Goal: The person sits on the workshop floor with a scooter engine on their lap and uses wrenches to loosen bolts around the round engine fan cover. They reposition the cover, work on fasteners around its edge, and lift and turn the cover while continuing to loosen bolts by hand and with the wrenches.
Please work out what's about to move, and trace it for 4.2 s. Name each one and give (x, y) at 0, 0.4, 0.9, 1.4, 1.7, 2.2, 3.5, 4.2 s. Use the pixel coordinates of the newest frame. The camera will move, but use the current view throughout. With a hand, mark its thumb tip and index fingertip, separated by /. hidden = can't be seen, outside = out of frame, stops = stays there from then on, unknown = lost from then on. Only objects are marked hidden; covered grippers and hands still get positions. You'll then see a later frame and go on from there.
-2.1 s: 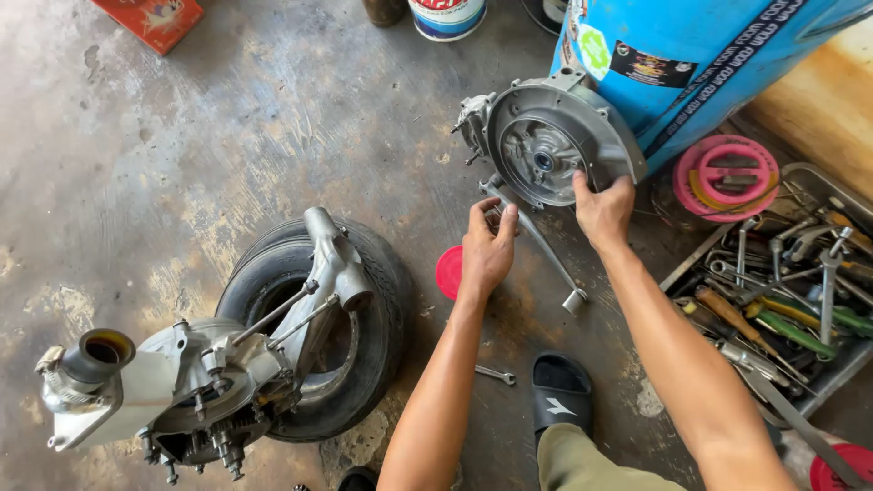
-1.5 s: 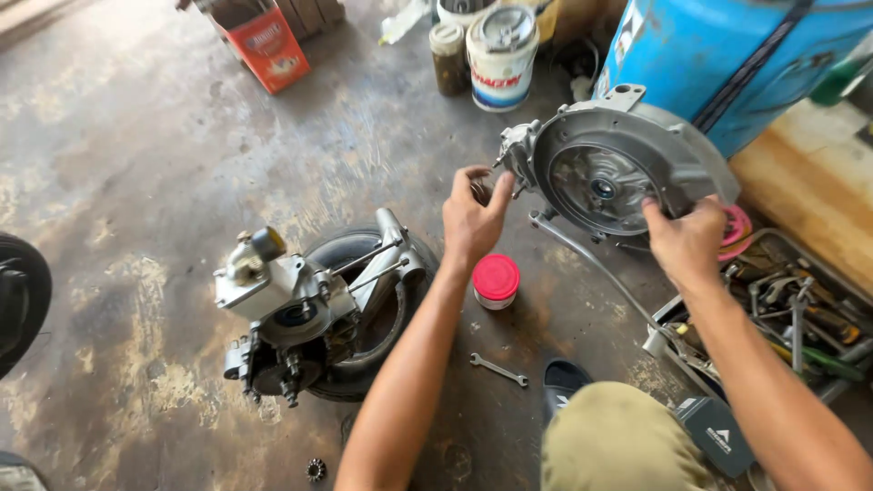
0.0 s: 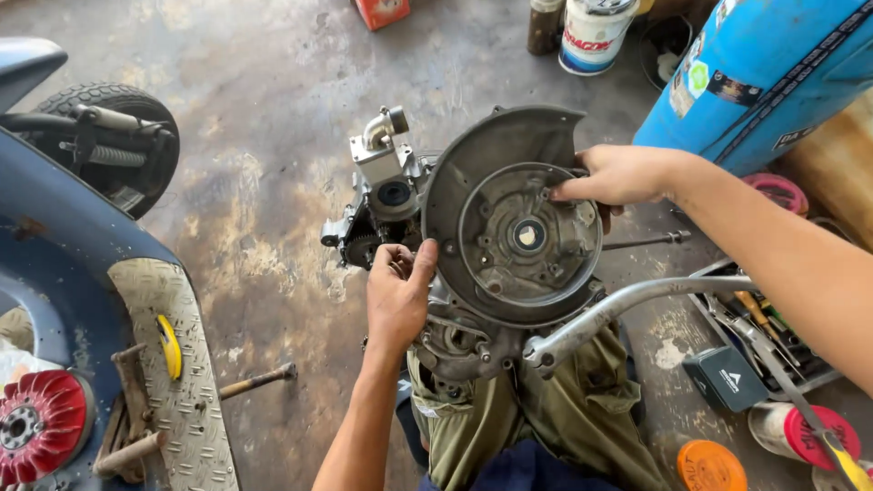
grey engine casing with round fan housing and kick-start lever: (511, 252) (522, 260) (519, 259) (513, 261) (508, 264) (508, 267) (485, 238) (525, 258)
small metal coil spring: (400, 266) (421, 261) (435, 262) (397, 284) (396, 303) (391, 307) hidden hidden
left hand: (430, 245)/(414, 264) (452, 248)/(432, 266) (462, 253)/(441, 261) (428, 270)/(410, 270) (428, 293)/(408, 280) (411, 308)/(399, 290) (408, 324)/(394, 314) (484, 262)/(459, 227)
right hand: (558, 195)/(568, 196) (567, 213)/(578, 198) (492, 356)/(484, 326) (494, 352)/(503, 338) (492, 354)/(488, 342) (481, 345)/(471, 323) (461, 288)/(437, 250) (554, 342)/(541, 320)

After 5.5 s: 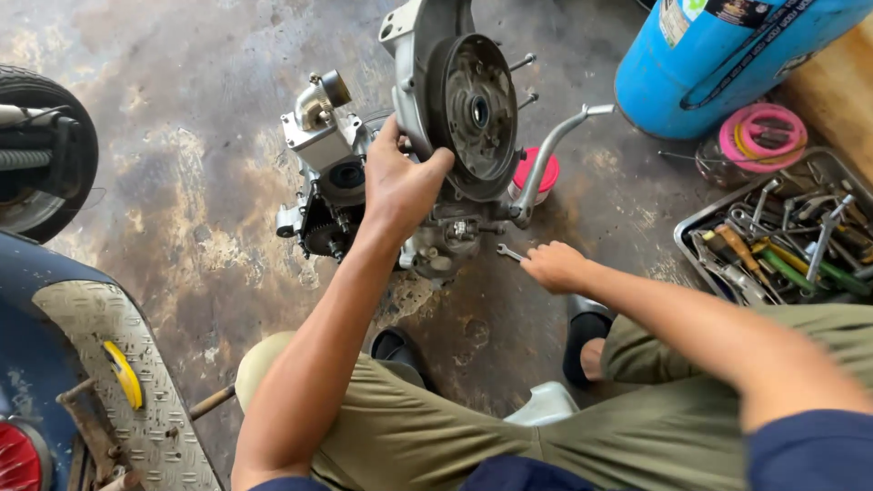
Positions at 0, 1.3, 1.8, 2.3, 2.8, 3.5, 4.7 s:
grey engine casing with round fan housing and kick-start lever: (457, 136) (460, 153) (459, 149) (436, 129) (443, 193) (454, 218) (458, 229)
silver open-ended wrench: (522, 259) (520, 266) (515, 282) (496, 372) (554, 283) (510, 300) (524, 302)
left hand: (446, 156)/(433, 130) (451, 172)/(417, 111) (445, 168)/(410, 109) (401, 164)/(366, 106) (397, 221)/(371, 188) (408, 241)/(401, 216) (402, 252)/(382, 202)
right hand: (539, 269)/(537, 267) (521, 282)/(530, 266) (517, 297)/(524, 289) (538, 388)/(531, 366) (560, 291)/(538, 255) (515, 303)/(498, 286) (547, 313)/(528, 300)

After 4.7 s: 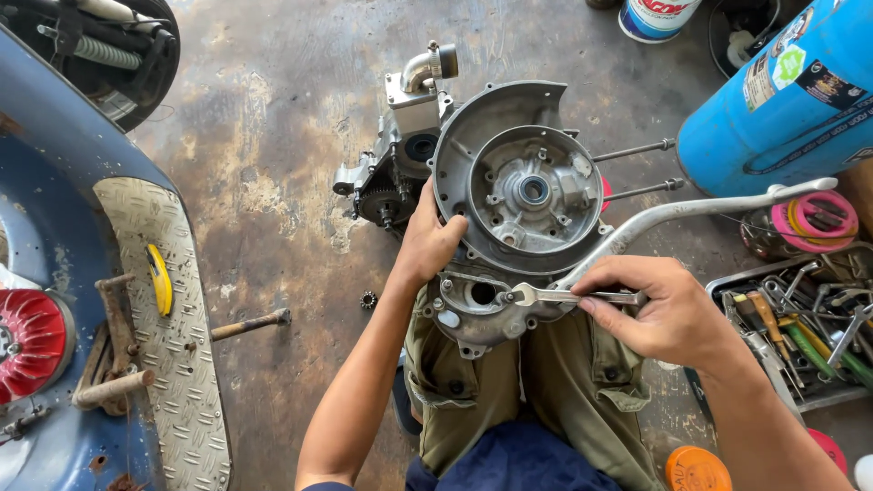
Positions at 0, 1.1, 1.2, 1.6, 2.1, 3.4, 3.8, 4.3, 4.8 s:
grey engine casing with round fan housing and kick-start lever: (516, 215) (514, 216) (514, 216) (515, 216) (517, 217) (516, 194) (505, 198) (506, 200) (500, 205)
silver open-ended wrench: (576, 296) (546, 326) (547, 326) (549, 323) (533, 349) (496, 237) (495, 240) (496, 242) (514, 218)
left hand: (457, 223)/(447, 172) (456, 223)/(446, 175) (456, 221)/(446, 174) (464, 220)/(446, 173) (466, 221)/(448, 172) (444, 237)/(438, 213) (514, 303)/(489, 292) (515, 310)/(487, 284) (510, 308)/(493, 295)
right hand: (595, 311)/(582, 294) (565, 352)/(561, 351) (566, 355)/(560, 349) (569, 353)/(553, 339) (539, 381)/(532, 366) (479, 230)/(484, 235) (483, 233)/(489, 188) (485, 232)/(492, 178) (502, 204)/(507, 141)

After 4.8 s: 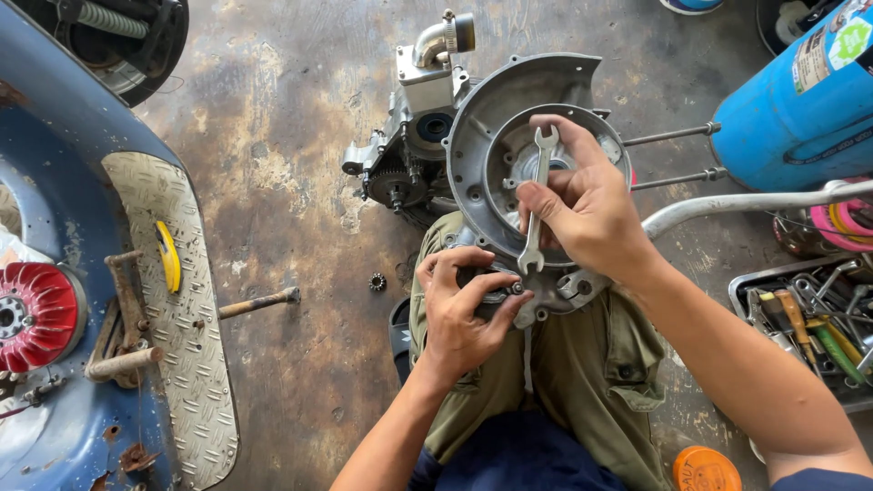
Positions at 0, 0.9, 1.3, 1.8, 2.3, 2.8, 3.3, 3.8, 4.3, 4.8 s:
grey engine casing with round fan housing and kick-start lever: (525, 184) (525, 178) (527, 179) (532, 194) (534, 195) (537, 198) (542, 192) (548, 188) (531, 203) (540, 201)
silver open-ended wrench: (539, 199) (513, 224) (515, 227) (558, 238) (585, 310) (492, 337) (438, 311) (485, 236) (556, 230) (583, 288)
left hand: (530, 293)/(513, 280) (525, 293)/(501, 266) (525, 293)/(503, 268) (523, 289)/(515, 261) (518, 294)/(513, 274) (514, 288)/(520, 271) (521, 281)/(501, 256) (531, 289)/(504, 271) (544, 289)/(515, 262) (527, 297)/(518, 266)
right hand: (528, 183)/(537, 115) (501, 212)/(506, 161) (502, 217)/(510, 170) (569, 225)/(576, 179) (631, 342)/(620, 312) (489, 364)/(477, 350) (433, 325)/(393, 308) (449, 227)/(426, 195) (555, 199)/(578, 190) (626, 303)/(611, 275)

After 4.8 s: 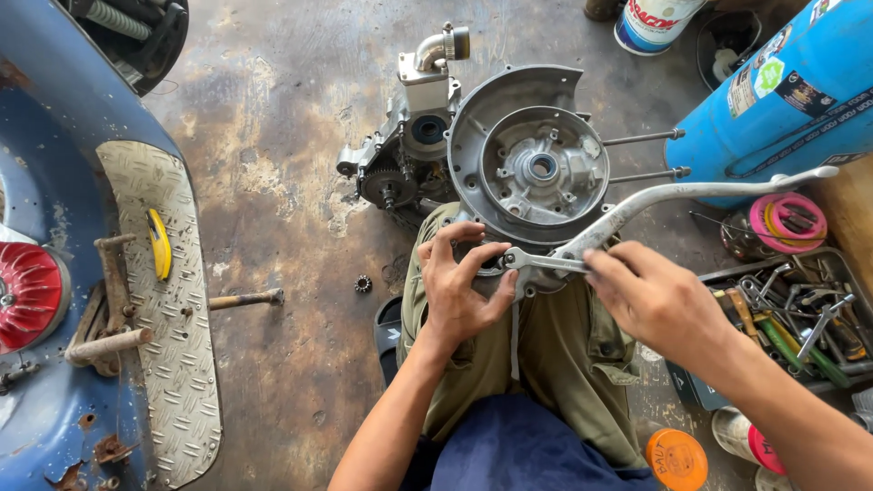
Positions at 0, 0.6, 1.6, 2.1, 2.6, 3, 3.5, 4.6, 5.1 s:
silver open-ended wrench: (563, 265) (491, 308) (517, 213) (564, 238) (552, 304) (498, 314) (488, 225) (563, 231) (570, 235)
left hand: (513, 275)/(506, 246) (508, 278)/(504, 249) (516, 266)/(507, 262) (506, 264)/(504, 260) (500, 275)/(508, 261) (504, 277)/(502, 247) (498, 280)/(497, 248) (524, 277)/(516, 259) (495, 285)/(498, 256)
right hand: (600, 278)/(587, 251) (485, 349)/(468, 324) (500, 179)/(501, 158) (573, 240)/(592, 200) (572, 342)/(571, 294) (484, 364)/(479, 345) (434, 196)/(453, 172) (592, 228)/(589, 183) (607, 227)/(605, 195)

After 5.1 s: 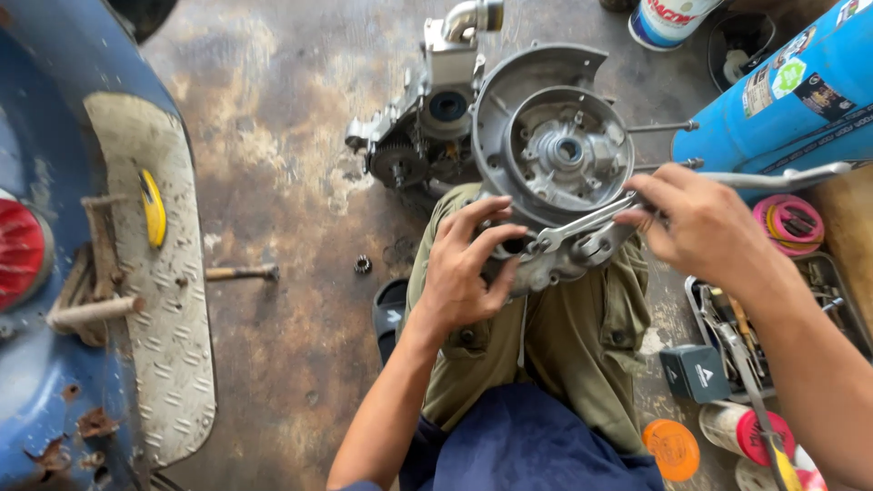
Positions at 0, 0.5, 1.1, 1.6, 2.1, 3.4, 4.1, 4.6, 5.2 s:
grey engine casing with round fan housing and kick-start lever: (552, 175) (512, 176) (547, 175) (587, 177) (580, 175) (579, 171) (580, 171) (577, 169) (572, 168)
silver open-ended wrench: (589, 220) (602, 195) (630, 230) (619, 305) (653, 265) (564, 289) (641, 242) (633, 205) (656, 191)
left hand: (512, 262)/(522, 231) (533, 252)/(528, 214) (541, 258)/(534, 234) (566, 265)/(568, 236) (581, 258)/(578, 239) (571, 276)/(573, 241) (586, 265)/(574, 241) (582, 261)/(582, 236) (574, 256)/(576, 237)
right hand: (627, 215)/(630, 181) (629, 191)/(611, 165) (671, 238)/(665, 210) (625, 344)/(641, 344) (687, 282)/(691, 262) (575, 291)/(551, 271) (679, 247)/(703, 206) (647, 197)/(634, 174) (668, 174)/(650, 129)

